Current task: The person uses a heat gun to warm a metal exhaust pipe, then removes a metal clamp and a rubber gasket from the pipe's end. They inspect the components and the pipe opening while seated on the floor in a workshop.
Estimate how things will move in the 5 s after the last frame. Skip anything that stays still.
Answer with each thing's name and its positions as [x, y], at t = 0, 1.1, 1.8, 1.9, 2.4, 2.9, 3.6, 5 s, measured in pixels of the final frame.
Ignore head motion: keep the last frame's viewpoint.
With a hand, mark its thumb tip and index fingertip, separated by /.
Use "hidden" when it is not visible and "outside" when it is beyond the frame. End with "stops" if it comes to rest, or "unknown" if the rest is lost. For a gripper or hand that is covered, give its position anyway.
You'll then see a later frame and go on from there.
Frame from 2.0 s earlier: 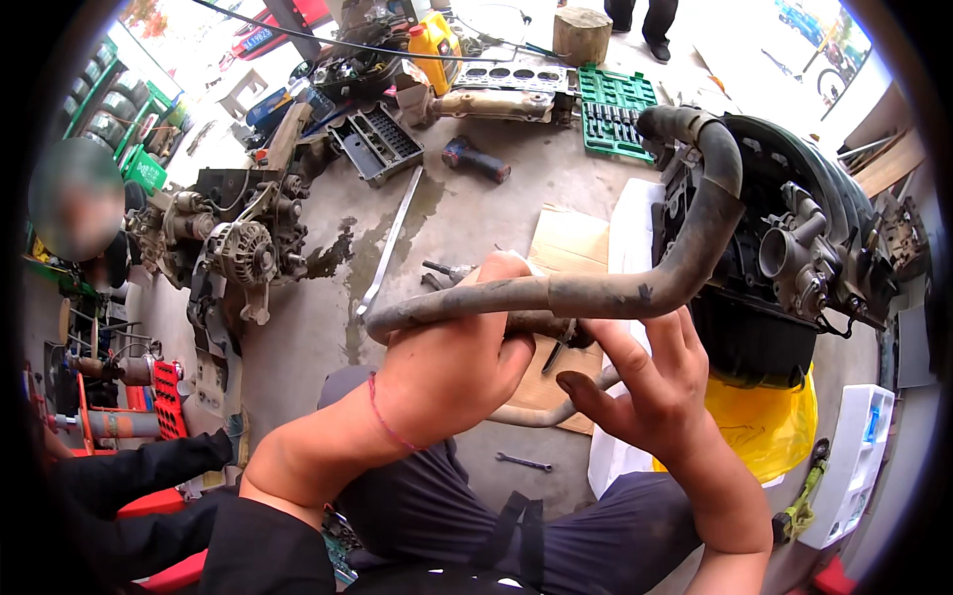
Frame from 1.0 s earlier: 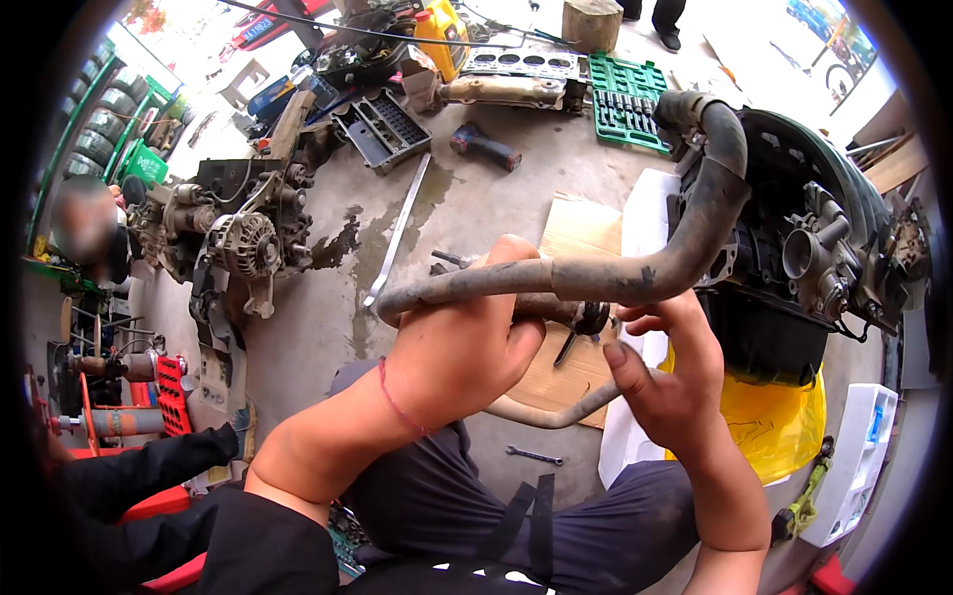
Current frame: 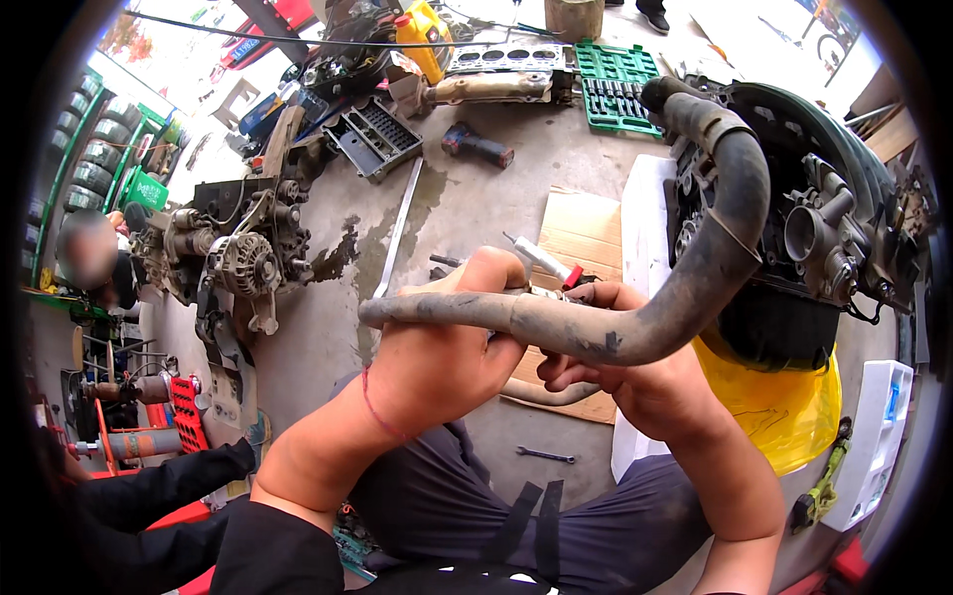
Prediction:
bent metal pipe with rubber hoses: [524, 317] [516, 319] [510, 321] [506, 319] [494, 318] [415, 304] [296, 447] [408, 462]
left hand: [519, 318]/[513, 285] [503, 329]/[512, 287] [502, 331]/[511, 286] [498, 330]/[511, 287] [477, 329]/[494, 291] [414, 321]/[414, 291] [309, 455]/[293, 423] [422, 459]/[406, 427]
right hand: [580, 344]/[565, 298] [574, 318]/[561, 293] [576, 304]/[553, 300] [580, 305]/[559, 307] [540, 334]/[538, 296] [469, 330]/[459, 270] [567, 269]/[579, 235] [534, 453]/[470, 440]

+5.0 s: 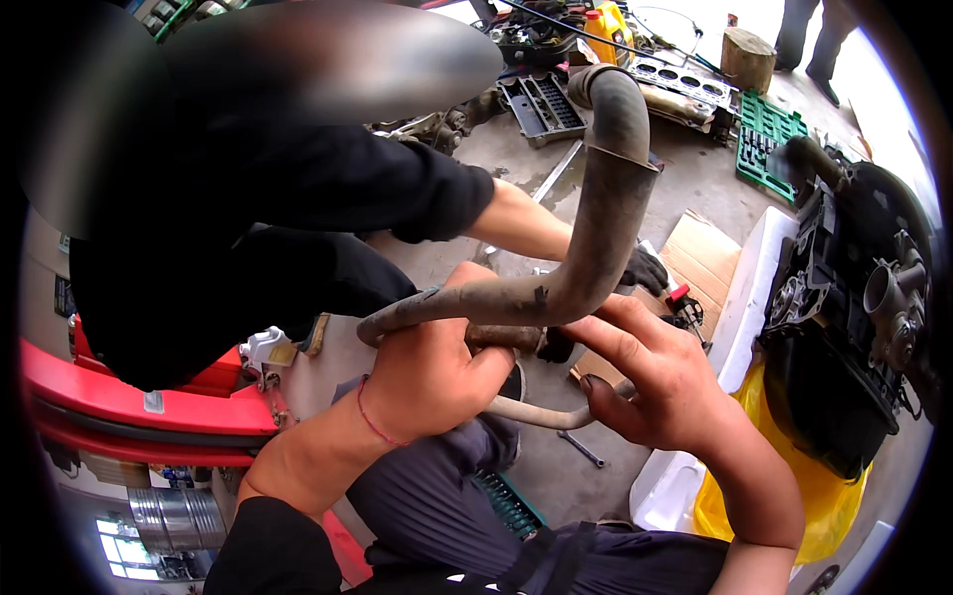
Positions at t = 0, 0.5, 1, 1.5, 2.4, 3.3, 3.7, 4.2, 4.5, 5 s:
bent metal pipe with rubber hoses: [488, 335] [493, 331] [515, 309] [495, 273] [521, 396] [501, 372] [475, 300] [514, 302] [510, 294] [515, 302]
left hand: [500, 340]/[504, 300] [503, 338]/[511, 295] [514, 324]/[542, 260] [498, 290]/[493, 258] [531, 393]/[528, 368] [499, 383]/[495, 352] [478, 315]/[474, 288] [517, 316]/[517, 287] [511, 311]/[510, 271] [520, 318]/[534, 269]
right hand: [596, 382]/[560, 318] [725, 340]/[659, 229] [630, 387]/[583, 320] [602, 302]/[585, 253] [561, 273]/[560, 221] [512, 292]/[499, 211] [635, 298]/[606, 200] [628, 358]/[611, 263] [618, 351]/[580, 336] [629, 335]/[621, 244]

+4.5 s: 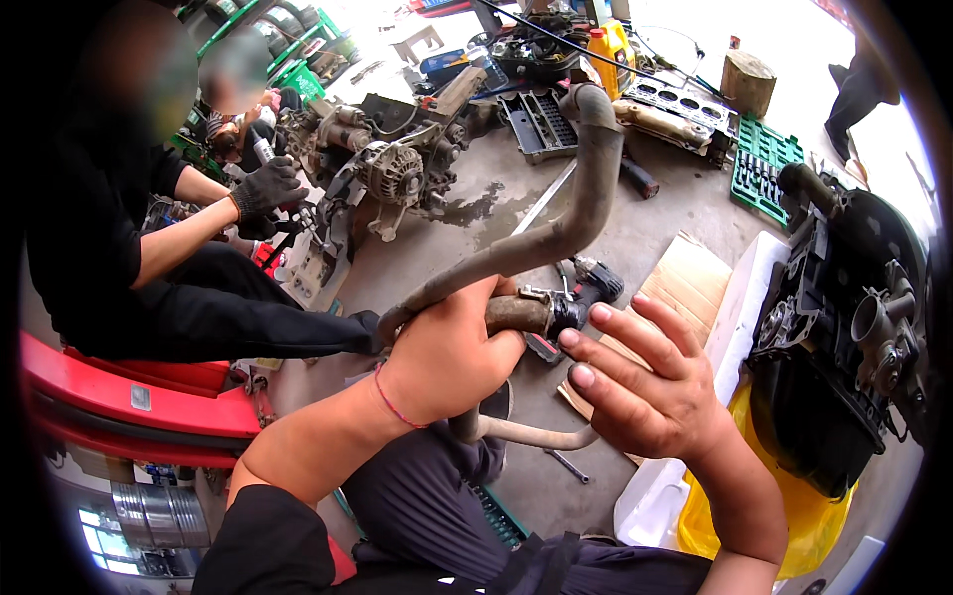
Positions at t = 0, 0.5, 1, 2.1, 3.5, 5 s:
bent metal pipe with rubber hoses: [506, 314] [512, 323] [501, 312] [518, 297] [556, 326] [546, 314]
left hand: [507, 330]/[507, 291] [516, 338]/[532, 290] [504, 317]/[511, 279] [528, 322]/[516, 301] [548, 328]/[557, 307] [532, 327]/[537, 307]
right hand: [611, 374]/[576, 360] [622, 359]/[618, 269] [647, 336]/[603, 278] [589, 377]/[581, 371] [607, 362]/[598, 344] [606, 369]/[593, 341]

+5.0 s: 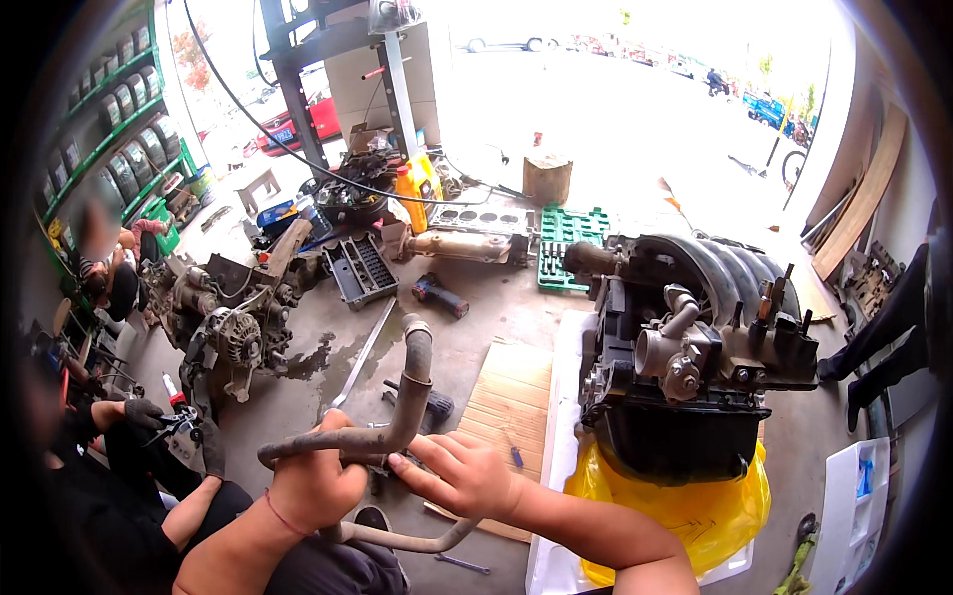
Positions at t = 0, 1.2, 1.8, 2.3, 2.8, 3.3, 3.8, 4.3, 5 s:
bent metal pipe with rubber hoses: [362, 446] [364, 454] [356, 435] [351, 431] [357, 434] [335, 432] [272, 418] [258, 431] [256, 435]
left hand: [355, 458]/[353, 442] [368, 470]/[368, 449] [353, 449]/[359, 425] [354, 440]/[352, 428] [361, 445]/[361, 430] [347, 441]/[342, 416] [291, 431]/[282, 409] [283, 436]/[264, 413] [276, 444]/[256, 410]
right hand: [420, 476]/[395, 458] [404, 455]/[396, 447] [421, 464]/[399, 463] [393, 458]/[398, 421] [405, 425]/[407, 425] [379, 451]/[383, 412] [352, 451]/[340, 401] [355, 502]/[333, 409] [406, 464]/[361, 400]

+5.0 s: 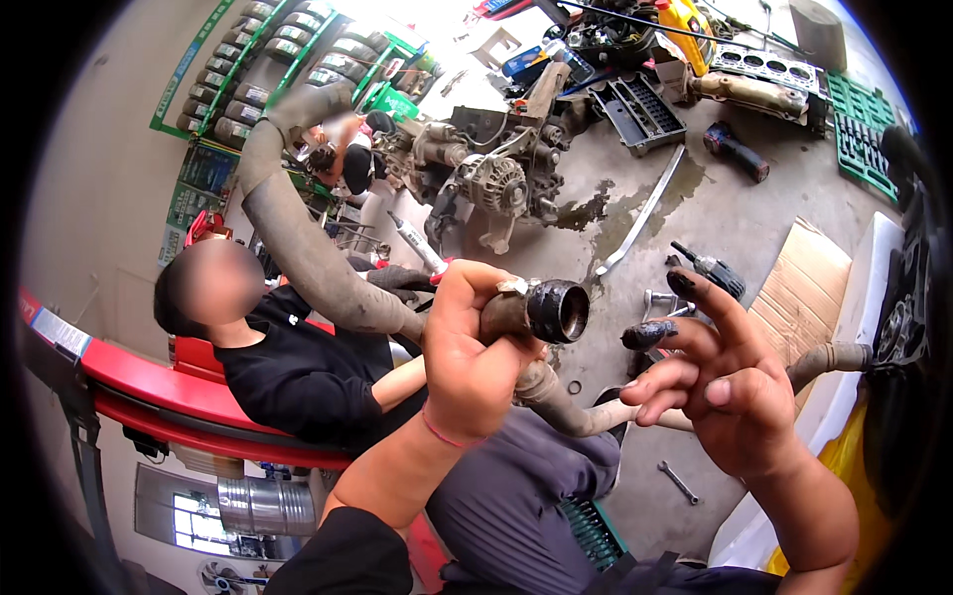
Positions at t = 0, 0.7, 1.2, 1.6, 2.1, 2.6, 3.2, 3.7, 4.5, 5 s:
bent metal pipe with rubber hoses: [503, 315] [472, 359] [471, 312] [500, 301] [547, 292] [565, 292] [568, 300] [572, 303] [570, 307] [544, 327]
left hand: [532, 328]/[508, 280] [503, 359]/[476, 318] [502, 323]/[480, 290] [527, 307]/[512, 281] [542, 318]/[536, 261] [566, 306]/[565, 272] [574, 317]/[575, 277] [578, 320]/[583, 285] [574, 324]/[584, 291] [544, 345]/[547, 313]
right hand: [715, 400]/[672, 279] [698, 422]/[660, 298] [651, 449]/[618, 290] [617, 404]/[597, 275] [687, 342]/[616, 272] [677, 366]/[646, 270] [667, 365]/[618, 316] [655, 364]/[641, 346] [650, 377]/[649, 371] [659, 250]/[640, 220]

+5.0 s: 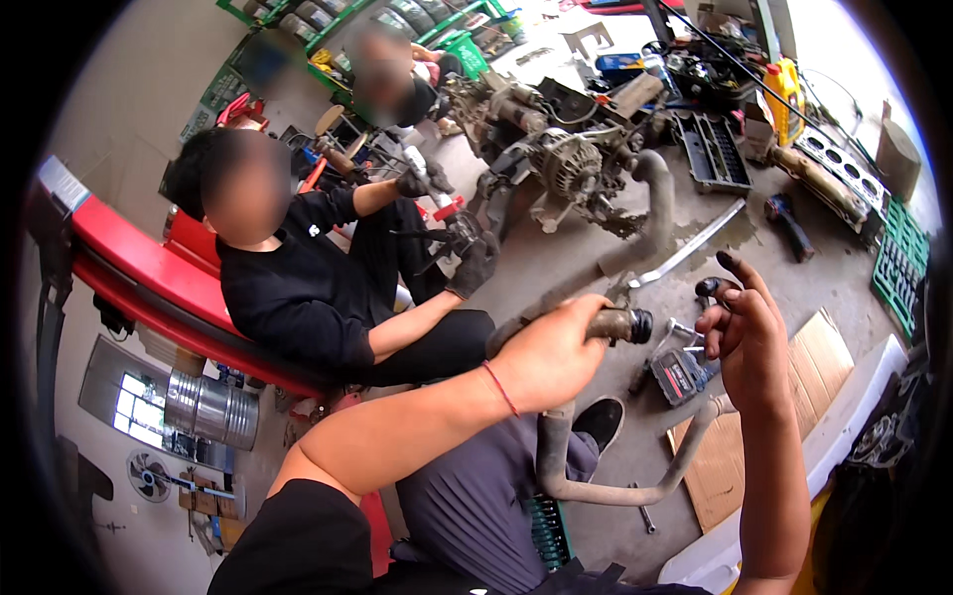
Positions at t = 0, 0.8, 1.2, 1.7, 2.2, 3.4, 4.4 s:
bent metal pipe with rubber hoses: [603, 323] [611, 322] [653, 373] [653, 379] [645, 374] [608, 286] [631, 283]
left hand: [600, 341]/[609, 311] [609, 341]/[614, 316] [626, 383]/[640, 364] [645, 394]/[670, 365] [643, 391]/[661, 372] [623, 305]/[634, 283] [649, 297]/[655, 261]
right hand: [736, 291]/[720, 257] [706, 225]/[690, 186] [565, 249]/[550, 187] [540, 275]/[533, 220] [550, 283]/[533, 247] [714, 383]/[684, 316] [726, 391]/[683, 290]

